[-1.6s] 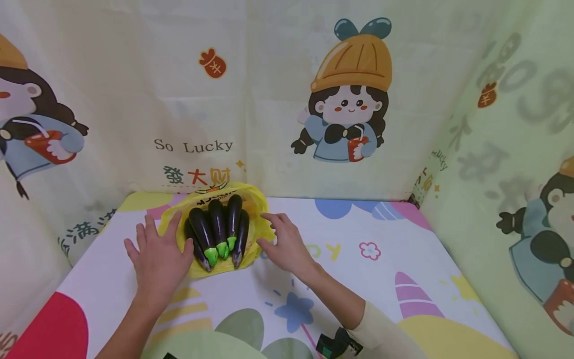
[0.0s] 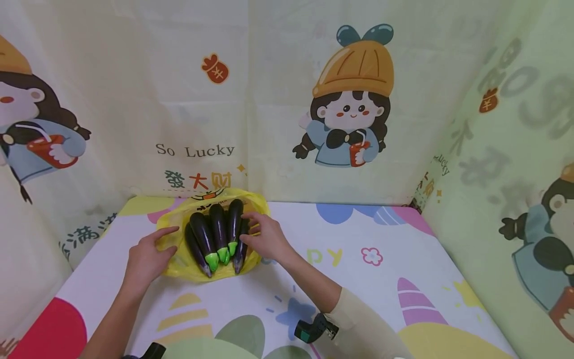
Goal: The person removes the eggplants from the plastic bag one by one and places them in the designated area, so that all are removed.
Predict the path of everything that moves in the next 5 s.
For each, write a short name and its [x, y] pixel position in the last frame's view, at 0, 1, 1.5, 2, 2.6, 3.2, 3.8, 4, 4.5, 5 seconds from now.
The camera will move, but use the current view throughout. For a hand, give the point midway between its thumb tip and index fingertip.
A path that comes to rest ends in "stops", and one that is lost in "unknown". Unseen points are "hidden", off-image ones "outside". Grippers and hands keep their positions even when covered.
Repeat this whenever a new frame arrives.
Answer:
purple eggplant with green stem: [234, 224] [234, 224] [231, 226] [228, 226] [227, 227] [230, 227] [234, 229] [235, 228] [241, 228] [259, 221]
right hand: [239, 229] [234, 220] [227, 220] [221, 222] [222, 223] [225, 223] [227, 223] [229, 225] [237, 226] [256, 219]

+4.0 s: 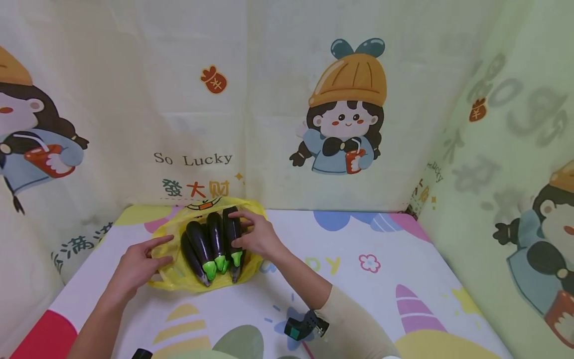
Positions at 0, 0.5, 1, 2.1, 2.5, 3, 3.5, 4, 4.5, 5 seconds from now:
purple eggplant with green stem: [233, 234] [239, 233] [257, 226] [292, 227] [297, 231] [300, 235] [301, 241] [301, 244] [299, 245] [296, 243]
right hand: [227, 232] [235, 233] [254, 225] [290, 226] [295, 229] [297, 234] [298, 239] [296, 244] stops

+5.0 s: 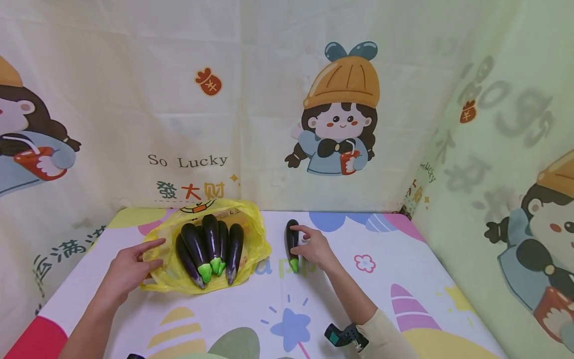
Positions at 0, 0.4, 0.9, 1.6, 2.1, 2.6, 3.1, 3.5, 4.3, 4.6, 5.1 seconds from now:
right hand: [290, 242] [290, 241] [289, 238] [284, 231] [272, 228] [257, 236] [243, 242] [237, 243] [235, 247] stops

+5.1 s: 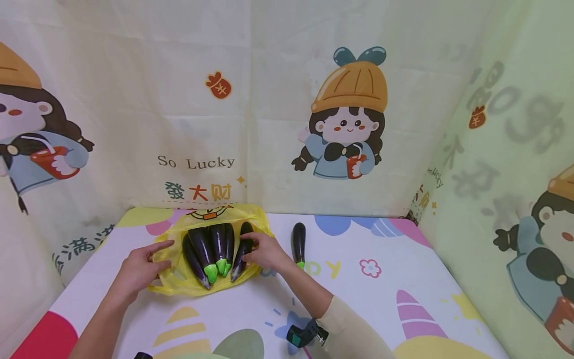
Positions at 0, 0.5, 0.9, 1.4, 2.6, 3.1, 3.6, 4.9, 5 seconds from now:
purple eggplant with grey tip: [243, 250] [243, 250] [242, 251] [242, 252] [239, 250] [241, 253] [245, 257] [279, 248] [281, 248]
right hand: [239, 251] [237, 249] [235, 249] [235, 250] [232, 249] [233, 253] [237, 257] [273, 248] [275, 248]

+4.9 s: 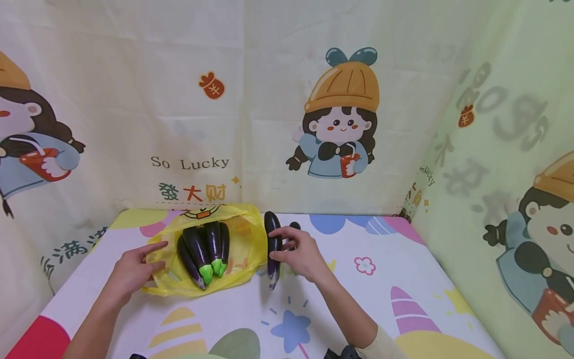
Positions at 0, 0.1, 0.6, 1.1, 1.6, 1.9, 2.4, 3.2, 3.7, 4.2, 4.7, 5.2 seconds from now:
purple eggplant with grey tip: [274, 247] [276, 247] [285, 244] [292, 240] [300, 237] [305, 236] [309, 239] [310, 244] stops
right hand: [268, 247] [271, 247] [280, 243] [288, 240] [296, 235] [300, 235] [305, 239] [306, 243] stops

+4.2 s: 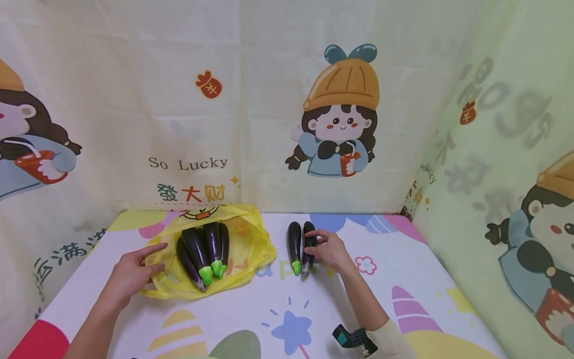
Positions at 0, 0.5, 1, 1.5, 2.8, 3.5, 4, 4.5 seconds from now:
right hand: [305, 246] [304, 245] [304, 244] [304, 242] [308, 233] [289, 231] [270, 235] [252, 240]

